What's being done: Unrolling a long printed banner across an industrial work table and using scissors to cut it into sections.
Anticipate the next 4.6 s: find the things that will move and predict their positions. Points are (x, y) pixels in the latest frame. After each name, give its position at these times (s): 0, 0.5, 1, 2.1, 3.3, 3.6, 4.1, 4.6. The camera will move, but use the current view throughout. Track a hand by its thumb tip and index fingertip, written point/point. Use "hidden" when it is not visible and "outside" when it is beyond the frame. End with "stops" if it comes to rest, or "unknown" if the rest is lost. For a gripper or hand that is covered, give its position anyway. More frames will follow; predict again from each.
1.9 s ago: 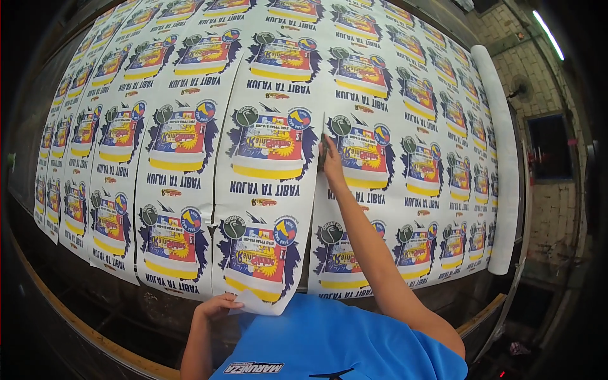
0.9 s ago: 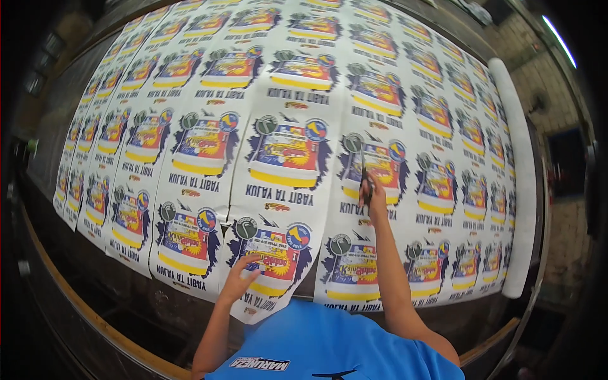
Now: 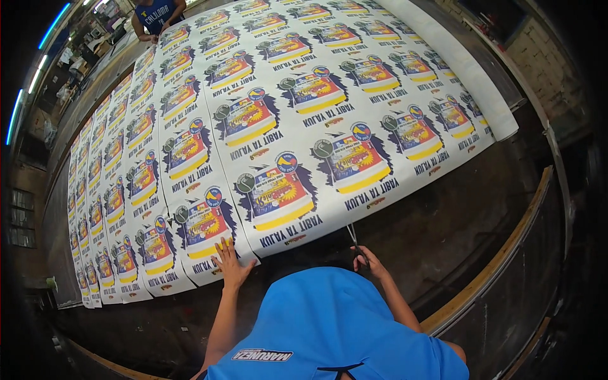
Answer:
black-handled scissors: (357, 247) (343, 237) (339, 235) (286, 122) (325, 112) (396, 123) (425, 215) (419, 203)
left hand: (256, 262)/(229, 239) (320, 246)/(309, 216) (312, 239)/(320, 218) (279, 233)/(288, 235) (273, 211)/(282, 212) (324, 221)/(293, 205) (324, 227)/(303, 204) (404, 207)/(403, 174)
right hand: (358, 255)/(352, 247) (343, 249)/(339, 235) (335, 237)/(333, 222) (283, 125)/(282, 116) (329, 110)/(323, 107) (403, 124)/(390, 125) (426, 223)/(419, 219) (421, 211)/(412, 201)

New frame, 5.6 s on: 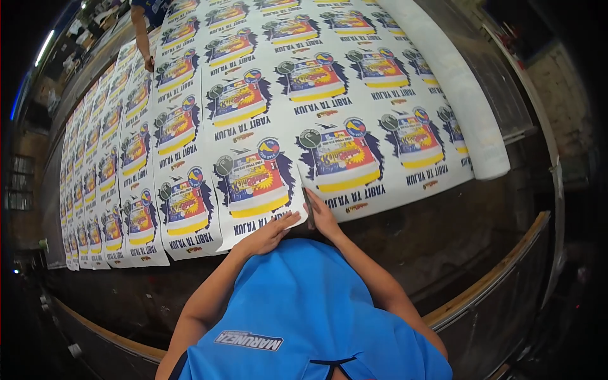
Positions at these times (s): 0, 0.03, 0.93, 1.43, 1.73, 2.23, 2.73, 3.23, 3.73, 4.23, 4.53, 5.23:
black-handled scissors: (309, 206) (308, 208) (287, 90) (269, 51) (272, 43) (373, 123) (407, 226) (396, 216) (401, 220) (386, 171) (371, 133) (337, 56)
printed banner strip: hidden hidden hidden hidden hidden hidden hidden hidden (338, 86) (331, 78) (324, 70) (312, 70)
printed banner strip: (237, 100) (233, 101) (221, 89) (213, 92) (212, 87) (235, 100) stops
left hand: (287, 228)/(298, 212) (286, 229)/(297, 214) (240, 223)/(255, 227) (233, 236)/(242, 237) (206, 202)/(231, 211) (279, 215)/(258, 195) (297, 229)/(269, 197) (378, 221)/(376, 182) (372, 207)/(386, 186) (377, 205)/(388, 188) (374, 196)/(379, 185) (336, 199)/(339, 200)
right hand: (304, 205)/(307, 187) (303, 206)/(305, 188) (284, 92)/(286, 84) (262, 49)/(265, 46) (270, 44)/(269, 40) (374, 122)/(368, 119) (405, 231)/(399, 225) (401, 224)/(394, 214) (401, 224)/(398, 212) (385, 171)/(381, 161) (368, 136)/(366, 124) (332, 54)/(330, 52)

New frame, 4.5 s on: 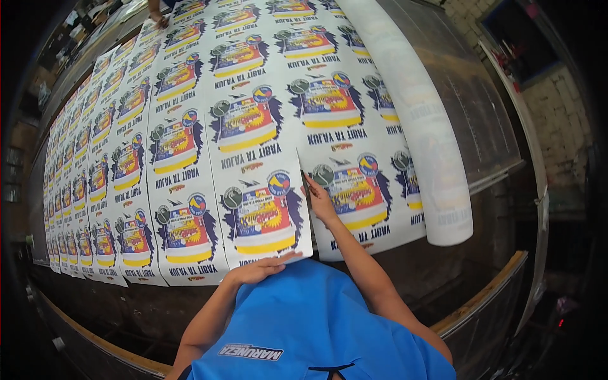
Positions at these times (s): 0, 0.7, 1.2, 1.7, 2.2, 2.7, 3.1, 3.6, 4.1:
black-handled scissors: (306, 186) (287, 86) (281, 58) (441, 154) (469, 192) (479, 202) (422, 265) (406, 252) (406, 243)
printed banner roll: (418, 100) (418, 100) (418, 100) (418, 100) (400, 83) (425, 104) (433, 126) stops
left hand: (282, 270)/(294, 255) (245, 268)/(253, 264) (224, 253)/(249, 260) (323, 197)/(322, 192) (457, 217)/(463, 199) (457, 213)/(461, 193) (373, 249)/(371, 250) (332, 254)/(330, 255) (335, 257)/(334, 259)
right hand: (300, 190)/(302, 175) (281, 84)/(280, 80) (282, 55)/(279, 51) (443, 155)/(439, 144) (466, 203)/(475, 191) (473, 207)/(482, 194) (425, 273)/(419, 262) (407, 260)/(402, 247) (405, 241)/(401, 229)

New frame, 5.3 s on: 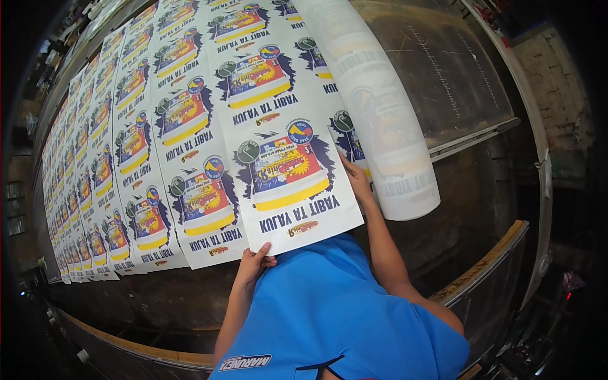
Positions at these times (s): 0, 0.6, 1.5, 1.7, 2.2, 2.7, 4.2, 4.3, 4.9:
black-handled scissors: (340, 158) (317, 95) (283, 34) (279, 25) (291, 20) (318, 93) (337, 163) stops
printed banner roll: (371, 95) (371, 95) (371, 95) (371, 95) (371, 95) (371, 95) (329, 22) stops
printed banner strip: (258, 95) (257, 79) (246, 60) (243, 56) (245, 59) (238, 64) (240, 82) stops
left hand: (267, 244)/(271, 249) (258, 249)/(262, 252) (256, 263)/(264, 269) (258, 266)/(266, 271) (263, 258)/(270, 261) (248, 247)/(250, 252) (262, 236)/(259, 235) stops
right hand: (339, 170)/(339, 153) (318, 102)/(315, 88) (285, 36)/(284, 30) (282, 29)/(278, 21) (288, 27)/(292, 19) (315, 106)/(322, 90) (360, 95)/(386, 63) stops

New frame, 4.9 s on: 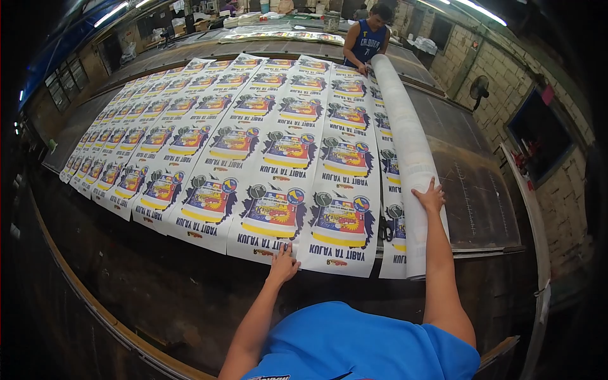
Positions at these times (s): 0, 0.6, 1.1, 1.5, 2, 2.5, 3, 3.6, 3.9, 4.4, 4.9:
printed banner strip: (346, 150) (346, 150) (346, 150) (346, 150) (346, 150) (348, 158) (342, 157) (337, 155) (336, 153) (312, 140) (281, 145)
right hand: (413, 192)/(435, 176) (413, 191)/(435, 176) (413, 191)/(435, 177) (413, 190)/(434, 177) (387, 231)/(391, 225) (376, 244)/(377, 245) (378, 237)/(369, 237) (383, 218)/(369, 217) (372, 223)/(359, 224) (353, 225)/(344, 229) (322, 217)/(318, 227)

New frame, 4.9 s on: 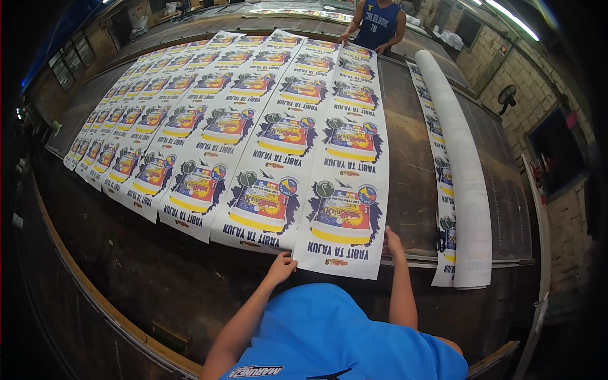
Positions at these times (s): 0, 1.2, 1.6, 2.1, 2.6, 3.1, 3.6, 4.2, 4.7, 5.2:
printed banner strip: (352, 144) (287, 134) (283, 136) (260, 111) (237, 108) (226, 126) (207, 110) (192, 105) (182, 125) (165, 106)
printed banner strip: hidden (295, 138) (295, 139) (281, 113) (256, 111) (242, 131) (231, 114) (210, 106) (199, 126) (187, 105)
printed banner strip: (286, 135) (286, 135) (286, 135) (286, 135) (286, 135) (264, 126) (243, 117) (214, 109) (202, 128) (189, 108)
left hand: (298, 261)/(295, 269) (228, 239)/(225, 246) (228, 238)/(229, 231) (188, 197)/(201, 197) (178, 191)/(182, 190) (178, 212)/(176, 211) (157, 191)/(165, 193) (139, 183)/(143, 183) (144, 195)/(148, 196) (124, 178)/(131, 179)
right hand: (390, 227)/(382, 235) (307, 221)/(318, 219) (296, 208)/(299, 206) (224, 169)/(231, 163) (222, 187)/(227, 184) (230, 213)/(234, 215) (181, 166)/(189, 163) (182, 187)/(196, 190) (167, 184)/(170, 185) (119, 144)/(123, 142)

